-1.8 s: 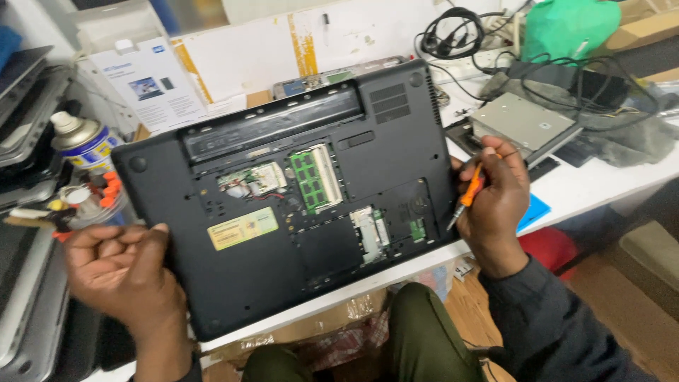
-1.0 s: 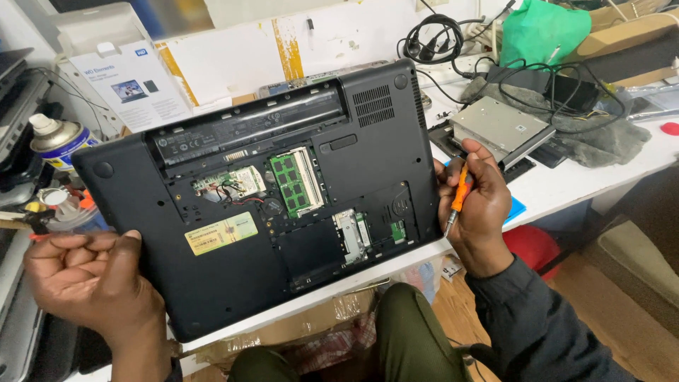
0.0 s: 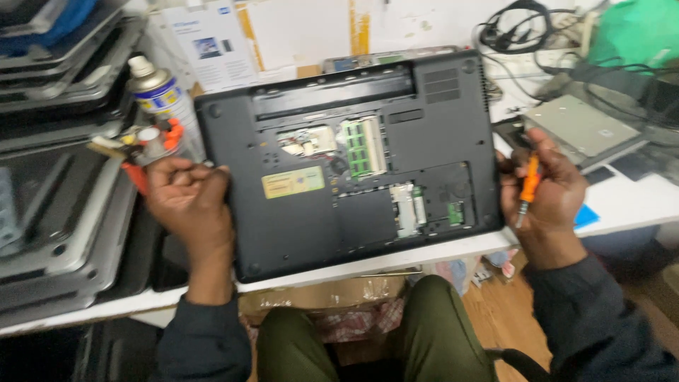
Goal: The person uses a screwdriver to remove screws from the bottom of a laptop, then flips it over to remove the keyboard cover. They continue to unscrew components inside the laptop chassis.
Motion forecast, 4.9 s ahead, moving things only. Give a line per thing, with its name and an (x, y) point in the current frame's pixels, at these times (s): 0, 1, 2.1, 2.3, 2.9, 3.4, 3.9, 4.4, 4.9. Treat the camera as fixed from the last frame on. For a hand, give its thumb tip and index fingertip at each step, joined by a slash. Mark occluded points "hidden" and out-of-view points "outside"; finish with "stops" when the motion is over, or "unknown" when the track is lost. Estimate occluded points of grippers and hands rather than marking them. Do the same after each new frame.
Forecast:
black and silver laptop: (350, 170) (356, 169) (375, 195) (377, 204) (381, 221) (378, 226) (371, 228) stops
orange screwdriver: (528, 186) (524, 182) (542, 202) (539, 209) (522, 211) (422, 170) (354, 174) (351, 177) (348, 179)
left hand: (221, 169)/(188, 168) (212, 175)/(183, 178) (230, 195)/(203, 193) (239, 205)/(214, 202) (253, 214)/(227, 214) (255, 212)/(240, 208) (252, 217)/(238, 211) (303, 183)/(298, 164) (300, 182)/(300, 156)
right hand: (545, 151)/(532, 135) (535, 145)/(530, 133) (554, 164)/(543, 145) (551, 168)/(539, 153) (525, 170)/(506, 163) (417, 136)/(411, 130) (347, 165)/(339, 155) (324, 177)/(336, 177) (348, 186)/(335, 185)

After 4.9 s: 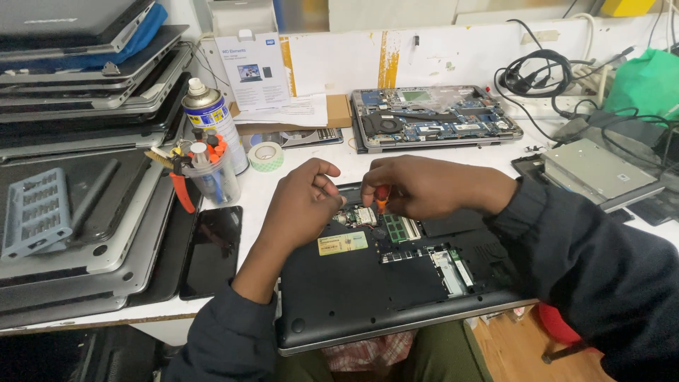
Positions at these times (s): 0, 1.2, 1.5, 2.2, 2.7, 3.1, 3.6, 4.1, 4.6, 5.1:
orange screwdriver: (382, 202) (379, 202) (378, 202) (379, 208) (379, 206) (379, 204) (386, 199) (386, 205) (392, 191) (392, 190)
left hand: (335, 201)/(336, 177) (338, 211)/(339, 188) (338, 214)/(338, 192) stops
right hand: (383, 208)/(369, 206) (374, 205)/(375, 193) (385, 200)/(358, 191) (386, 206)/(365, 215) (378, 199)/(373, 202) (380, 199)/(368, 198) (395, 206)/(373, 206) (392, 203)/(373, 202) (382, 196)/(381, 195) (383, 196)/(380, 195)

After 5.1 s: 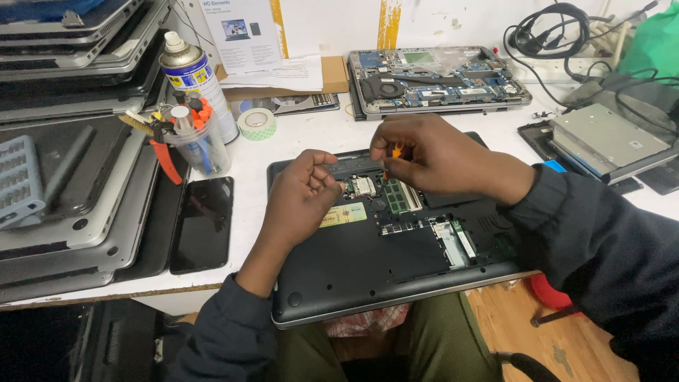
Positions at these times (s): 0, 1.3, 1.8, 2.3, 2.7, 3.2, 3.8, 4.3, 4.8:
orange screwdriver: (394, 157) (662, 316) (650, 255) (436, 172) (395, 174) (413, 124) (368, 146) (361, 145) (359, 148)
left hand: (336, 188)/(335, 163) (539, 171)/(546, 178) (447, 153)/(451, 152) (335, 190)/(354, 170) (348, 185)/(337, 197) (339, 192)/(348, 178) (338, 192)/(342, 158) stops
right hand: (383, 163)/(380, 162) (673, 311)/(675, 308) (673, 236)/(673, 205) (410, 170)/(396, 162) (381, 180)/(369, 181) (402, 122)/(389, 128) (357, 126)/(351, 127) (350, 135)/(343, 136) (339, 146)/(334, 137)

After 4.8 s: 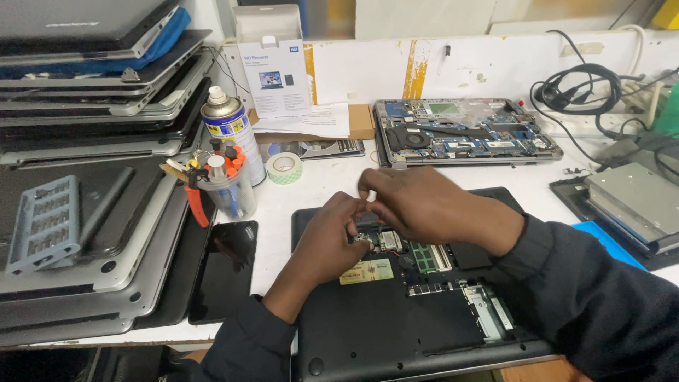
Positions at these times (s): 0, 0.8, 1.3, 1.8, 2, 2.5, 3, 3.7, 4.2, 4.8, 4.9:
orange screwdriver: (391, 204) (387, 208) (387, 209) (402, 205) (396, 199) (407, 191) (460, 194) outside outside (672, 231) (672, 231)
small wireless card with white label: (389, 241) (389, 241) (389, 241) (389, 241) (389, 241) (389, 239) (385, 238) (536, 235) (575, 245) (571, 242) (570, 242)
left hand: (366, 242)/(371, 208) (369, 242)/(370, 213) (369, 242)/(374, 217) (368, 242)/(372, 219) (368, 243)/(375, 218) (377, 243)/(383, 224) (381, 246)/(378, 226) (545, 240)/(532, 224) (577, 238)/(576, 214) (580, 240)/(588, 231) (566, 224)/(576, 215)
right hand: (371, 201)/(366, 190) (386, 212)/(373, 204) (389, 205)/(368, 206) (384, 207)/(373, 208) (387, 197)/(378, 200) (401, 183)/(390, 187) (461, 178)/(451, 179) outside outside outside/(674, 212) outside

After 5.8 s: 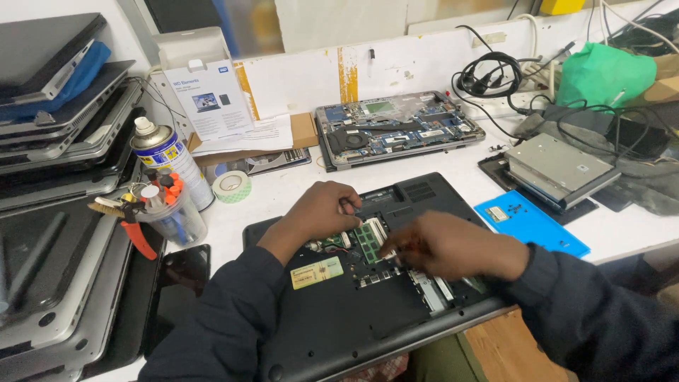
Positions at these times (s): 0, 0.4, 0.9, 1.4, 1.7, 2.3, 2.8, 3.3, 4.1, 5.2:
orange screwdriver: hidden hidden (417, 238) (452, 214) (452, 216) (454, 236) (472, 254) (596, 245) (588, 240) outside
green RAM module: (367, 242) (366, 239) (366, 237) (367, 239) (370, 239) (375, 233) (422, 232) (543, 214) (527, 226) (536, 230)
left hand: (356, 223)/(358, 210) (357, 221)/(357, 212) (347, 214)/(347, 199) (373, 259)/(364, 214) (381, 260)/(365, 206) (382, 260)/(360, 189) (407, 305)/(384, 204) (368, 373)/(343, 272) (358, 377)/(348, 292) (416, 347)/(407, 331)
right hand: (403, 254)/(387, 252) (395, 263)/(377, 256) (401, 250)/(387, 228) (430, 193)/(432, 172) (433, 194)/(432, 172) (419, 208)/(413, 201) (424, 242)/(405, 208) (552, 208)/(563, 201) (538, 215)/(535, 203) (463, 360)/(446, 341)

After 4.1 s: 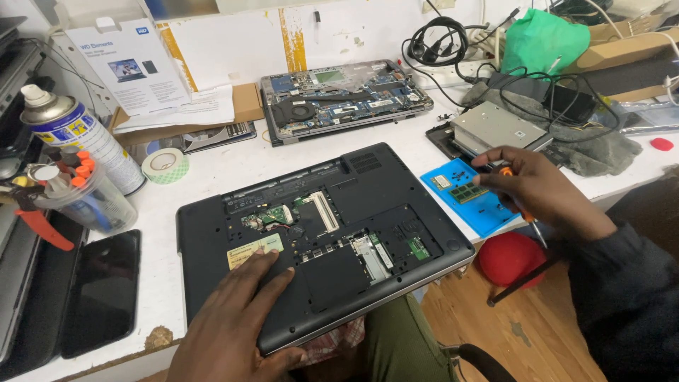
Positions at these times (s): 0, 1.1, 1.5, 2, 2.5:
black and silver laptop: (318, 247) (318, 247) (322, 244) (329, 216) (312, 213)
orange screwdriver: (520, 202) (447, 345) (428, 341) (421, 333) (433, 344)
left hand: (303, 352)/(291, 269) (361, 317)/(353, 302) (359, 314)/(355, 298) (332, 243)/(343, 231) (262, 141)/(264, 140)
right hand: (476, 180)/(475, 169) (407, 324)/(393, 308) (389, 295)/(410, 334) (389, 259)/(380, 305) (403, 281)/(417, 314)

